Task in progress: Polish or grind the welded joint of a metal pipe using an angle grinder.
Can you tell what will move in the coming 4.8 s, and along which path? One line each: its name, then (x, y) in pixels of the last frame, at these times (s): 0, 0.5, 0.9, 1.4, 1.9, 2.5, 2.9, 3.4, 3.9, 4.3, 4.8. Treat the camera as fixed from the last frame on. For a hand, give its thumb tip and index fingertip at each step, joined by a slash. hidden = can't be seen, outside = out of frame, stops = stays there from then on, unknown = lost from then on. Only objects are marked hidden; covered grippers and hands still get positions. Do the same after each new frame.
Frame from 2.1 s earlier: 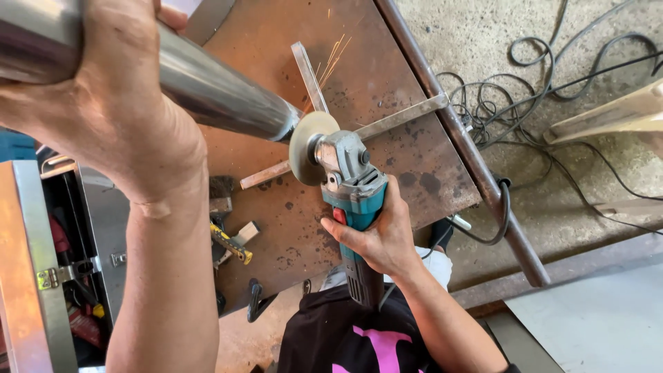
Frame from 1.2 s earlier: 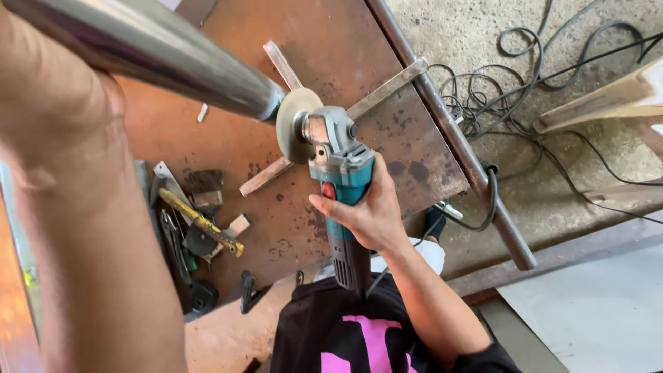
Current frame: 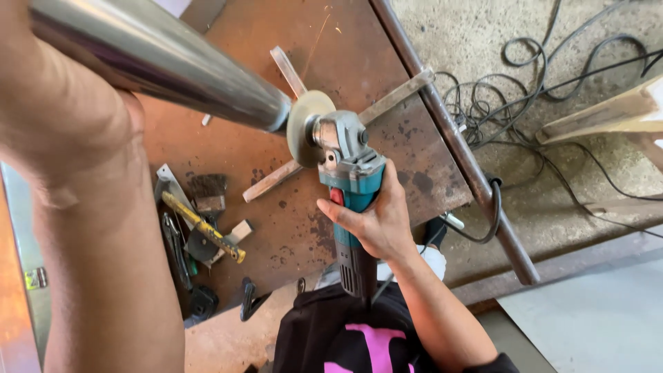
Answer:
teal angle grinder: (352, 188) (352, 180) (354, 184) (373, 181) (362, 177) (359, 178) (363, 171) (363, 162) (360, 173) stops
steel pipe with cross-shaped base: (189, 70) (187, 67) (186, 74) (200, 57) (198, 64) (192, 73) (200, 71) (198, 67) hidden hidden hidden
left hand: (128, 161)/(132, 160) (124, 167)/(134, 164) (94, 114)/(111, 112) outside outside outside outside outside unknown
right hand: (324, 205)/(350, 171) (324, 198)/(352, 162) (323, 198)/(352, 165) (343, 194)/(371, 158) (333, 192)/(357, 152) (330, 193)/(354, 155) (335, 184)/(359, 147) (333, 175)/(361, 141) (329, 188)/(355, 152) (326, 192)/(355, 162) (327, 186)/(355, 156)

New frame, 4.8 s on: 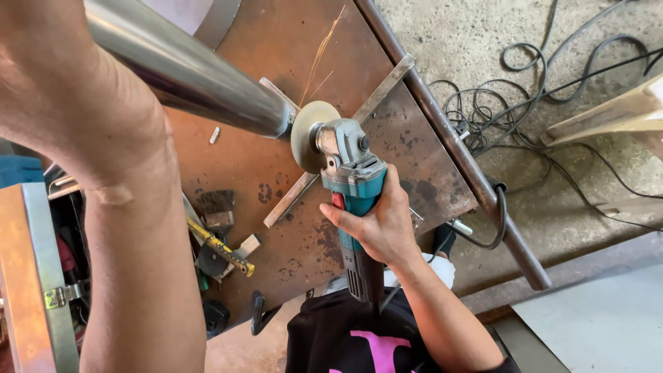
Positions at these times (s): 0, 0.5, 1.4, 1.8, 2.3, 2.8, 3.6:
teal angle grinder: (354, 194) (355, 184) (367, 189) (343, 188) (343, 188) (340, 197) (339, 212)
steel pipe with cross-shaped base: hidden hidden hidden hidden (167, 101) (167, 106) (181, 101)
right hand: (324, 207)/(351, 176) (327, 197)/(352, 161) (339, 202)/(364, 167) (319, 202)/(341, 166) (316, 204)/(340, 167) (315, 214)/(337, 174) (313, 228)/(337, 194)

